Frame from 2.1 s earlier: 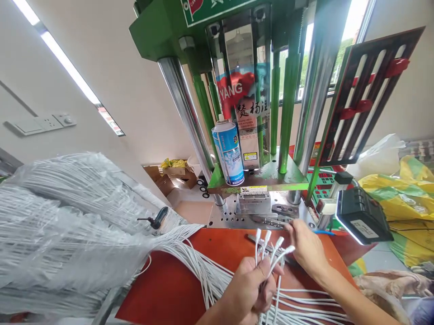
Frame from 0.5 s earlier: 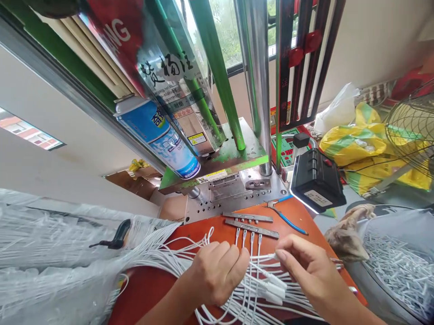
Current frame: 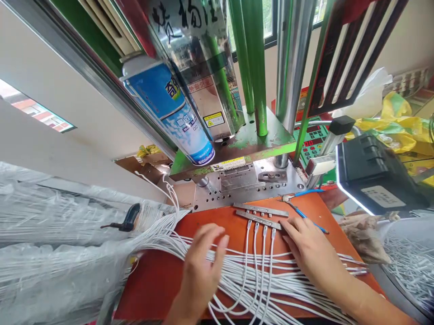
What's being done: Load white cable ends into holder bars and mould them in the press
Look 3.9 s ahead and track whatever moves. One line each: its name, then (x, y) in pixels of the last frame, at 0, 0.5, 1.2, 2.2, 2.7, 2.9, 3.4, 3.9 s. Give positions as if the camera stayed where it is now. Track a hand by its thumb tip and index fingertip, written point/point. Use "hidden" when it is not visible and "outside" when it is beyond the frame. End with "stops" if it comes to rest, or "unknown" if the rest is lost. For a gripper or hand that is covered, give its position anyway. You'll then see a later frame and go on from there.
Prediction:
metal holder bar: (258, 219) (257, 220) (260, 223) (262, 198) hidden hidden hidden hidden
bunch of four white cables: (259, 251) (259, 244) (259, 241) (262, 228) (239, 179) (240, 181) (243, 186) (246, 185)
left hand: (219, 233)/(221, 225) (261, 238)/(261, 244) (270, 245)/(270, 253) (275, 271)/(265, 263) (250, 189)/(246, 197) (249, 192)/(246, 199) (239, 182)/(238, 174) (238, 182)/(238, 176)
right hand: (287, 234)/(279, 227) (279, 238)/(271, 227) (281, 237)/(272, 229) (279, 206)/(273, 200) unknown

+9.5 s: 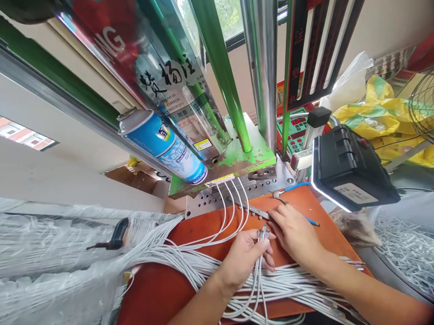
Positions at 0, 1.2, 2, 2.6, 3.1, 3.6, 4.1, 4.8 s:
metal holder bar: (258, 212) (270, 220) (268, 224) (268, 225) (271, 226) (269, 224) (268, 229) (263, 230)
bunch of four white cables: (260, 251) (264, 251) (262, 258) (260, 261) (262, 263) (263, 260) (259, 264) (262, 262)
left hand: (272, 240)/(273, 239) (264, 225)/(264, 236) (271, 229)/(268, 241) (264, 224)/(260, 237) (266, 224)/(262, 239) (251, 224)/(252, 236) (252, 219)/(252, 234) (253, 240)/(254, 247)
right hand: (273, 219)/(271, 221) (288, 235)/(280, 229) (285, 243)/(280, 239) (286, 241)/(283, 241) (288, 240)/(281, 233) (288, 238)/(280, 232) (286, 247)/(279, 241) (285, 246)/(279, 241)

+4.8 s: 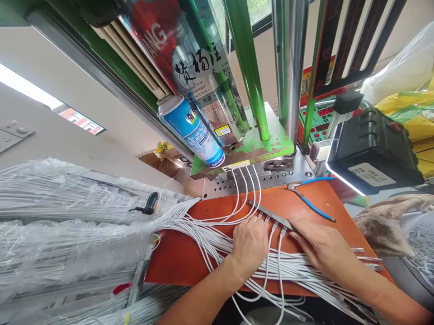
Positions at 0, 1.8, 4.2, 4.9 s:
bunch of four white cables: (248, 184) (241, 175) (273, 246) (271, 244)
bunch of four white cables: (269, 244) (265, 256) stops
left hand: (262, 225)/(263, 232) (239, 163)/(245, 168) (250, 233)/(270, 226) (247, 233)/(262, 227)
right hand: (294, 234)/(288, 230) (249, 149)/(253, 143) (394, 253)/(361, 234) (314, 230)/(301, 222)

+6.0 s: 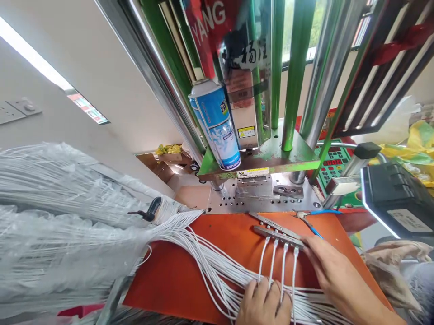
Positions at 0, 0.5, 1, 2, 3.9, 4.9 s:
bunch of four white cables: (278, 265) (254, 185) (254, 194) (258, 207) stops
left hand: (295, 303)/(285, 290) (263, 196)/(262, 201) (253, 189)/(258, 180) (254, 195)/(256, 186) outside/(245, 279) (284, 300)/(272, 278)

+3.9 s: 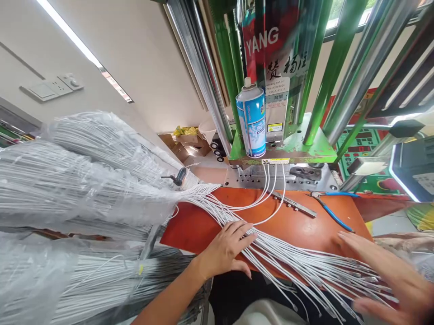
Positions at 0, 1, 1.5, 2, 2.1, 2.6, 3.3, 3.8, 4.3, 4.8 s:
metal holder bar: (293, 203) (293, 203) (293, 203) (293, 203) (293, 203) (291, 202) (301, 212) stops
bunch of four white cables: hidden (289, 241) (307, 261) (296, 227) (301, 241) (293, 224) (297, 226) (295, 230) (299, 230) (293, 227)
left hand: (255, 278)/(257, 237) (293, 248)/(283, 236) (318, 268)/(309, 285) (308, 223)/(300, 240) (320, 230)/(315, 246) (310, 215)/(307, 227) (321, 220)/(309, 229) (312, 223)/(309, 226) (319, 215)/(308, 223) (311, 211)/(302, 220)
right hand: (347, 278)/(340, 241) (296, 239)/(305, 256) (337, 267)/(355, 287) (319, 289)/(330, 301) (308, 248)/(311, 259) (312, 205)/(303, 201) (318, 225)/(312, 223) stops

